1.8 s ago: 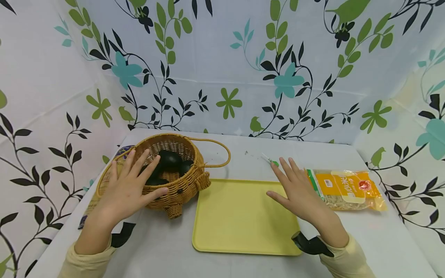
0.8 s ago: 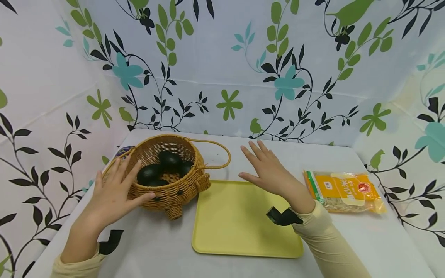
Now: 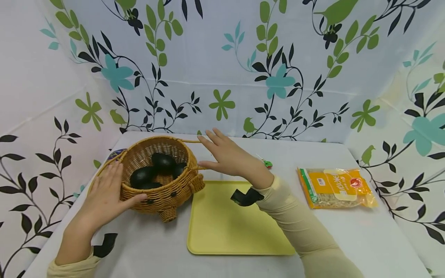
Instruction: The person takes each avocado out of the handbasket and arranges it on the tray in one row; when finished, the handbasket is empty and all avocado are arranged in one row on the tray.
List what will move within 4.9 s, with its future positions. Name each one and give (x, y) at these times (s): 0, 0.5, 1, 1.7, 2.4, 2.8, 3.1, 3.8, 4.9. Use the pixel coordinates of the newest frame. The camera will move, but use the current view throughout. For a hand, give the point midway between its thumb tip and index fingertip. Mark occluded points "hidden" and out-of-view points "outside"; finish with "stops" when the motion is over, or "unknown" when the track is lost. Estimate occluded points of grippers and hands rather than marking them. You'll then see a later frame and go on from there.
right hand: (195, 150) (169, 156) (162, 160) (154, 168) (162, 179) (171, 178) stops

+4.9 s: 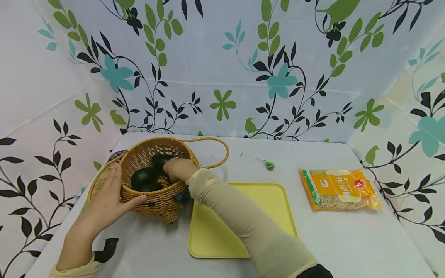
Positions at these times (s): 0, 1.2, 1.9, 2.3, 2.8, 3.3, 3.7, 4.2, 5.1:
dark green avocado: hidden (157, 165) (152, 162) (151, 161) (149, 161) (165, 150) (174, 147) (186, 149) (228, 162)
right hand: (170, 179) (158, 172) (150, 160) (148, 160) (147, 159) (161, 150) (169, 147) (181, 149) (222, 159)

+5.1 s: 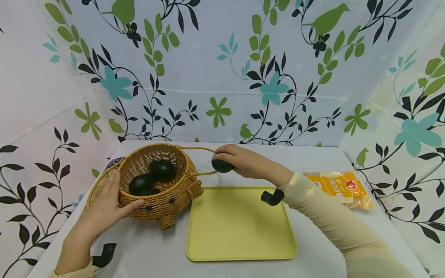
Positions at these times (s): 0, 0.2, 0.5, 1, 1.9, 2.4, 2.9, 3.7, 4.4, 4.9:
dark green avocado: (223, 164) (232, 168) (247, 169) (261, 185) (272, 197) (272, 197) (270, 190) stops
right hand: (218, 162) (227, 165) (242, 168) (256, 183) (264, 197) (263, 200) (257, 187) (224, 161) (169, 156) (156, 170)

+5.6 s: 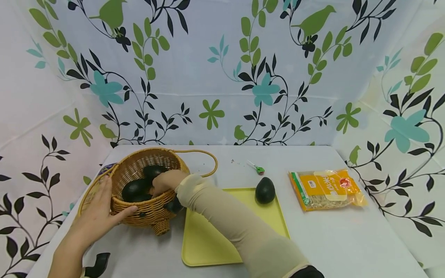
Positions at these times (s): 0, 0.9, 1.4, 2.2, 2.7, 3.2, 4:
dark green avocado: hidden hidden hidden (152, 192) (150, 187) (153, 171) (186, 156)
right hand: (153, 197) (158, 201) (154, 201) (151, 194) (146, 190) (151, 172) (182, 158)

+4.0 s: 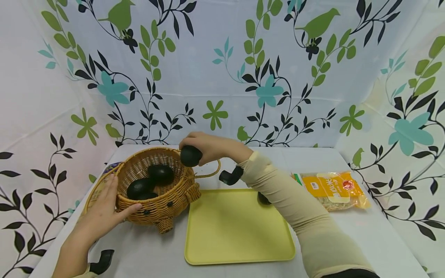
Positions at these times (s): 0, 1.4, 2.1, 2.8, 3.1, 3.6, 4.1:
dark green avocado: (191, 155) (246, 171) (248, 190) (252, 195) (252, 198) stops
right hand: (186, 158) (241, 173) (243, 191) (247, 195) (246, 199) stops

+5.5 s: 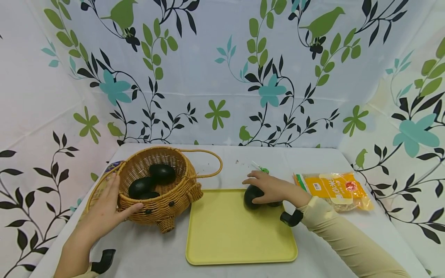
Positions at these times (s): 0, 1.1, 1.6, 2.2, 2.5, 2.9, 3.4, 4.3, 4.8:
right hand: (244, 192) (238, 173) (233, 169) (220, 165) (196, 164) (177, 163) (158, 166) (137, 183) (136, 189)

